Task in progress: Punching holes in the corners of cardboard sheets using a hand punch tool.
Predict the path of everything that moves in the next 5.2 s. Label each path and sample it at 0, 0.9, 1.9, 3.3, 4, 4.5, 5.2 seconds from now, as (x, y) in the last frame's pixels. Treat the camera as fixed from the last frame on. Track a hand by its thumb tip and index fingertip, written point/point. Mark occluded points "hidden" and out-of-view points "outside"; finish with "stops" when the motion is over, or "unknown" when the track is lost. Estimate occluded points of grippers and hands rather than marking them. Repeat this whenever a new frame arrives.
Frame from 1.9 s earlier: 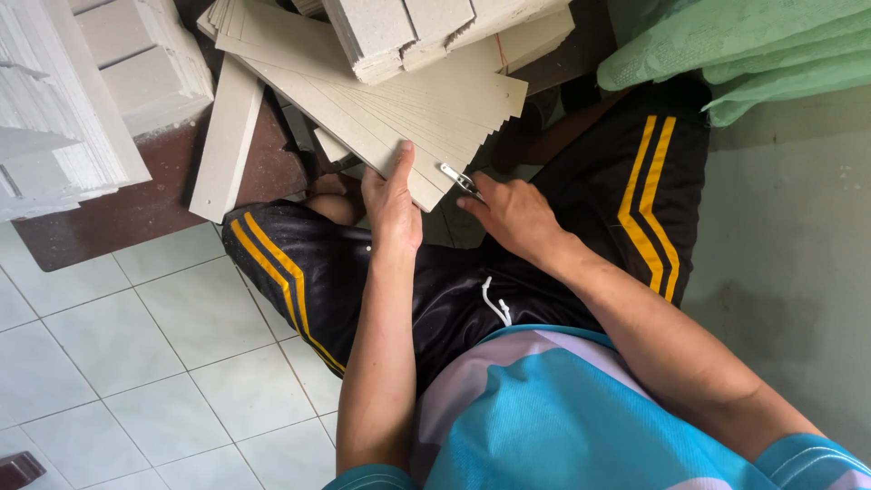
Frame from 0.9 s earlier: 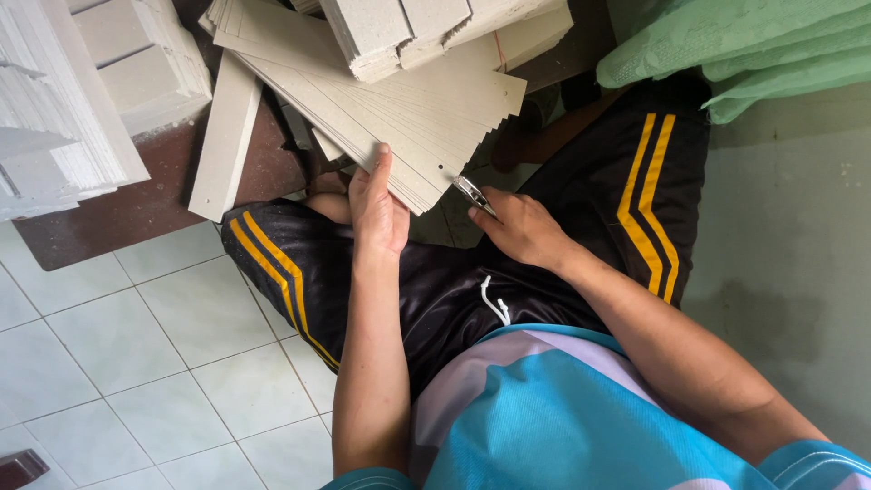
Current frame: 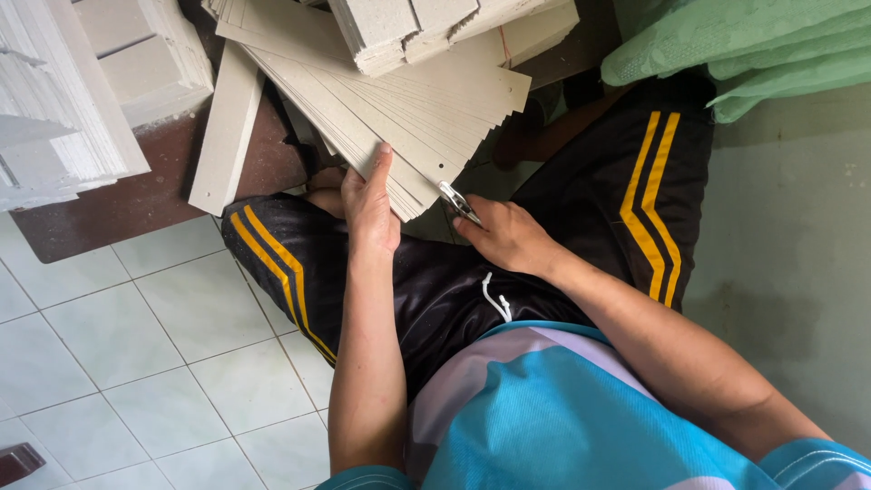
metal hand hole punch: (460, 204) (462, 184) (456, 198) (457, 200) (464, 185) (467, 193) (454, 201)
right hand: (457, 223)/(472, 230) (464, 207)/(468, 198) (451, 216)/(467, 224) (450, 219)/(463, 229) (464, 202)/(472, 202) (460, 206)/(482, 214) (445, 223)/(455, 230)

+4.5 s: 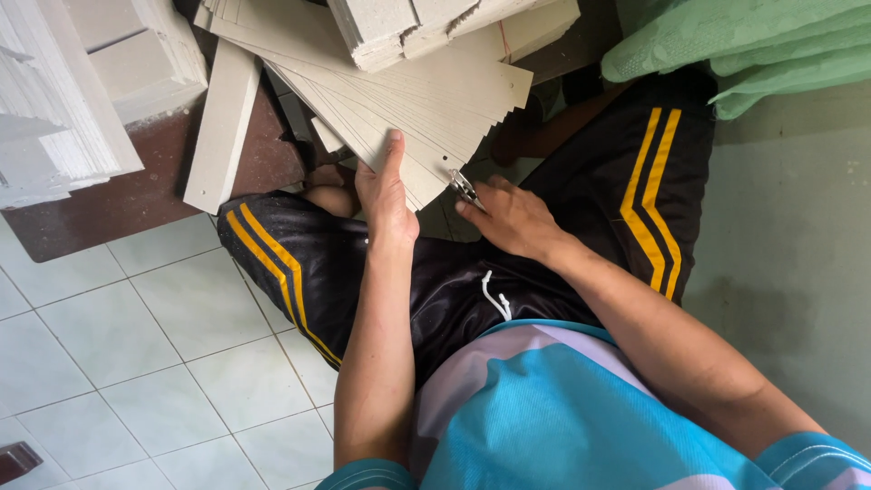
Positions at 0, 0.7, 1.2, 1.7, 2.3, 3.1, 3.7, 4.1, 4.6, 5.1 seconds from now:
metal hand hole punch: (467, 191) (453, 199) (454, 193) (461, 179) (450, 198) (461, 181) (467, 188) (465, 197) (447, 198) (456, 181)
left hand: (398, 135)/(384, 130) (398, 132)/(385, 129) (392, 134)/(388, 129) (403, 135)/(384, 128) (399, 133)/(385, 131) (400, 132)/(387, 128) (379, 144)/(383, 137) (380, 146)/(376, 139) (385, 146)/(379, 141) (392, 147)/(382, 139)
right hand: (459, 204)/(481, 212) (445, 221)/(455, 228) (442, 217)/(445, 214) (462, 203)/(462, 186) (439, 221)/(451, 228) (460, 202)/(463, 184) (467, 205)/(482, 217) (462, 212)/(479, 223) (437, 217)/(455, 223) (458, 203)/(467, 193)

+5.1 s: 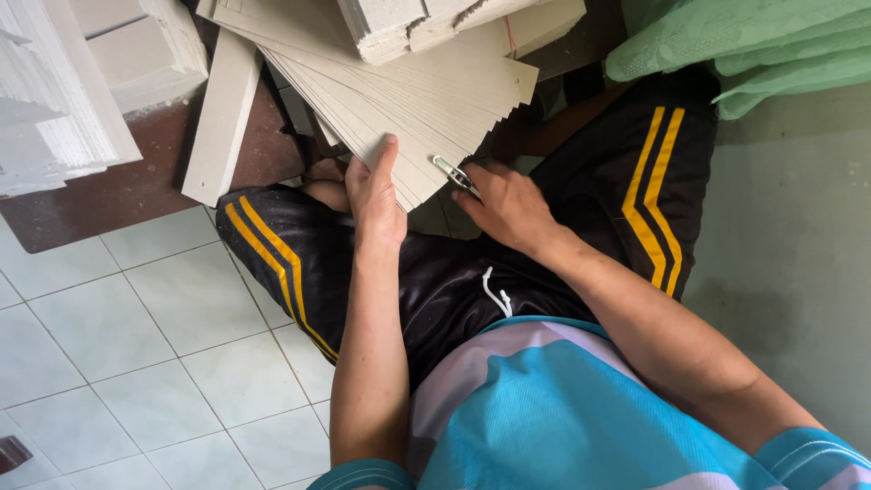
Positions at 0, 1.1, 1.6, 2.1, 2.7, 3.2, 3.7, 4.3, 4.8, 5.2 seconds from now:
metal hand hole punch: (459, 177) (453, 189) (459, 175) (460, 198) (451, 190) (464, 174) (474, 187) (451, 193) (455, 182) (460, 177)
left hand: (395, 142)/(385, 133) (392, 129)/(385, 121) (397, 132)/(387, 125) (401, 128)/(381, 124) (387, 124)/(387, 119) (396, 126)/(389, 121) (370, 134)/(381, 122) (377, 142)/(380, 134) (389, 137)/(389, 124) (389, 138)/(383, 127)
right hand: (460, 199)/(469, 190) (441, 215)/(448, 211) (456, 196)/(472, 193) (453, 211)/(467, 216) (442, 215)/(444, 211) (467, 194)/(469, 180) (471, 201)/(488, 211) (444, 210)/(460, 219) (453, 205)/(454, 201) (464, 195)/(470, 189)

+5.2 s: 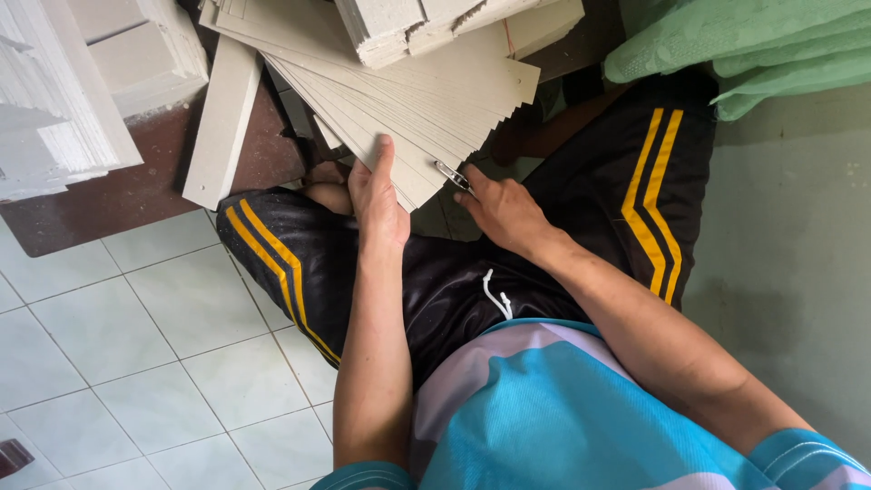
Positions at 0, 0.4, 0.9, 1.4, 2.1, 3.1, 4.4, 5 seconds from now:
metal hand hole punch: (460, 180) (464, 187) (453, 198) (447, 194) (457, 183) (447, 191) (454, 201) (439, 202)
bunch of beige cardboard strips: (380, 93) (380, 93) (379, 94) (378, 93) (380, 93) (378, 91) (361, 88) (365, 88)
left hand: (389, 141)/(383, 130) (375, 143)/(377, 128) (382, 139)/(382, 128) (384, 140)/(384, 129) (392, 141)/(383, 137) (387, 138)/(389, 128) (369, 142)/(377, 133) (373, 141)/(380, 132)
right hand: (463, 198)/(470, 191) (460, 204)/(483, 212) (451, 217)/(466, 223) (444, 217)/(447, 213) (459, 201)/(463, 193) (444, 216)/(443, 213) (453, 214)/(467, 226) (429, 229)/(445, 223)

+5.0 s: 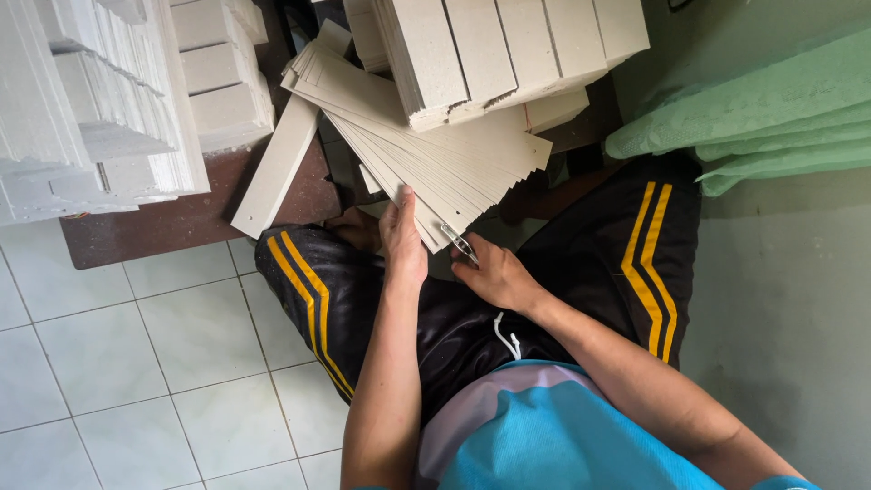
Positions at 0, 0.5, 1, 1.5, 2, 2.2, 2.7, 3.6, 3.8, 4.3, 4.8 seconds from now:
metal hand hole punch: (461, 245) (473, 230) (478, 236) (472, 249) (473, 247) (473, 246) (457, 252) (470, 234) (467, 242) (457, 251) (459, 250)
right hand: (451, 267)/(465, 264) (477, 245)/(488, 236) (477, 255)/(490, 255) (471, 263)/(484, 270) (472, 263)/(482, 268) (471, 261)/(482, 271) (453, 266)/(467, 272) (469, 251)/(479, 254) (466, 257)/(475, 247) (453, 268)/(467, 274) (452, 270)/(453, 267)

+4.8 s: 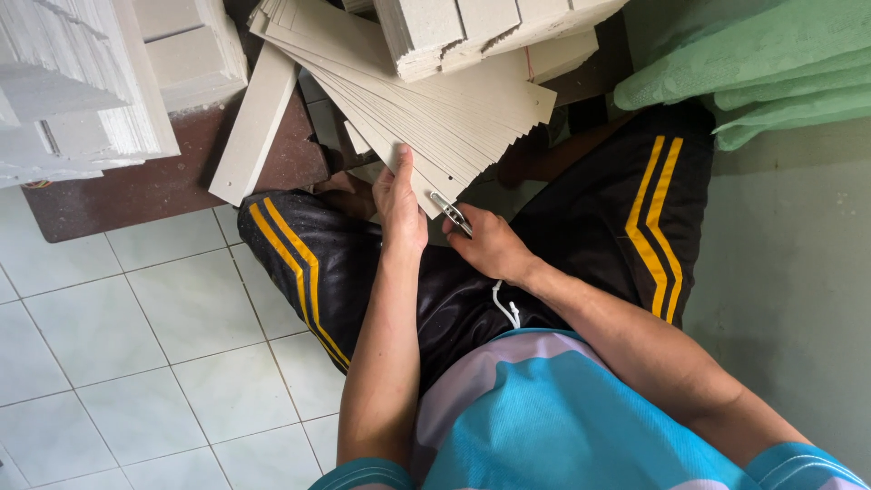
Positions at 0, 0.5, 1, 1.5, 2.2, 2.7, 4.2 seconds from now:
metal hand hole punch: (455, 215) (462, 207) (574, 142) (544, 120) (507, 206) (526, 209) (393, 223)
bunch of beige cardboard strips: (400, 101) (400, 99) (406, 100) (391, 86) (345, 159) (412, 207) (346, 279)
left hand: (407, 146)/(415, 140) (407, 143)/(413, 137) (418, 131)/(419, 127) (449, 113)/(429, 120) (395, 233)/(361, 214) (367, 286)/(357, 256) (320, 349)/(307, 303)
right hand: (447, 237)/(449, 234) (464, 223)/(466, 212) (556, 162)/(563, 168) (531, 127)/(516, 135) (491, 215)/(489, 227) (514, 218)/(518, 225) (394, 235)/(374, 206)

